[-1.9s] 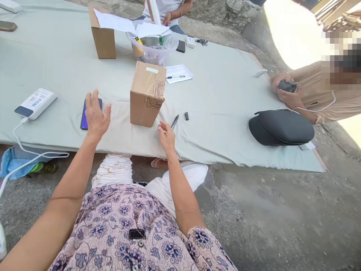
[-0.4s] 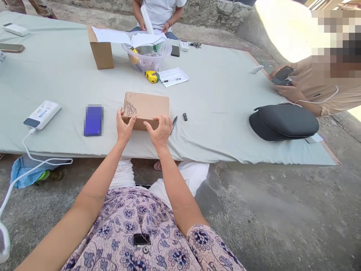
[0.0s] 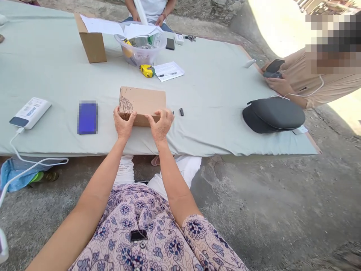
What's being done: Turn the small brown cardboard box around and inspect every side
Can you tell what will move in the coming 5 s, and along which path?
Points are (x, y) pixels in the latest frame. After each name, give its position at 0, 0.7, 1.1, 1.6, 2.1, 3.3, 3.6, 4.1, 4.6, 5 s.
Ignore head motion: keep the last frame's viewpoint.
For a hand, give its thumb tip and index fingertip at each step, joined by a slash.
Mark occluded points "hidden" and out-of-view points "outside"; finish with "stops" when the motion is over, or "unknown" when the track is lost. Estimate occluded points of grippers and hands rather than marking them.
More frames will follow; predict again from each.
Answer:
small brown cardboard box with scribbles: (142, 105) (141, 106) (146, 99) (144, 97) (145, 102) (150, 101) (151, 101) (144, 101) (150, 103) (152, 101)
left hand: (135, 113)/(119, 106) (133, 111)/(118, 106) (122, 110)/(123, 110) (127, 103)/(119, 84) (131, 102)/(132, 89) (149, 111)/(145, 91) (148, 109)/(145, 91) (139, 102)/(137, 88) (144, 99)/(137, 81) (145, 100)/(145, 89)
right hand: (148, 113)/(155, 114) (160, 123)/(159, 120) (165, 111)/(162, 107) (153, 106)/(147, 103) (159, 109)/(158, 104) (145, 104)/(172, 84) (153, 100)/(172, 87) (166, 103)/(163, 105) (157, 103)/(171, 92) (168, 100)/(167, 98)

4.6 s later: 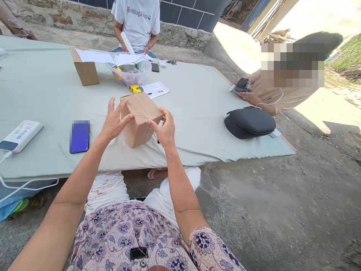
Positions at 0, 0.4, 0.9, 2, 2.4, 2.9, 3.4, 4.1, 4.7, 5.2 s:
small brown cardboard box with scribbles: (140, 119) (141, 118) (142, 116) (129, 113) (121, 124) (124, 124) (143, 120) (137, 120) (139, 124) (138, 125)
left hand: (134, 117)/(127, 101) (134, 118)/(135, 108) (131, 124)/(131, 108) (131, 144)/(131, 140) (142, 147)/(142, 150) (110, 130)/(101, 128) (121, 138)/(124, 142) (132, 124)/(125, 112) (125, 121)/(128, 111) (120, 119)/(115, 116)
right hand: (146, 119)/(158, 109) (155, 116)/(154, 114) (155, 126)/(153, 120) (152, 139)/(150, 137) (142, 136)/(140, 134) (142, 144)/(144, 139) (155, 133)/(150, 125) (140, 127)/(140, 125) (143, 132)/(163, 107) (160, 126)/(159, 123)

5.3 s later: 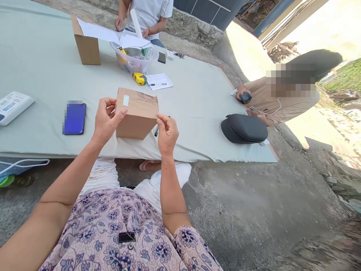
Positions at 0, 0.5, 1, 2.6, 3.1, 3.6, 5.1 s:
left hand: (125, 109)/(117, 102) (119, 103)/(121, 94) (137, 129)/(125, 109) (129, 138)/(118, 106) (127, 145)/(119, 114) (116, 129)/(121, 121) (125, 127)/(117, 115)
right hand: (160, 118)/(157, 116) (143, 128)/(164, 100) (151, 122)/(155, 114) (155, 128)/(152, 127) (149, 138)/(148, 137) (142, 134)/(150, 132) (145, 131)/(149, 124)

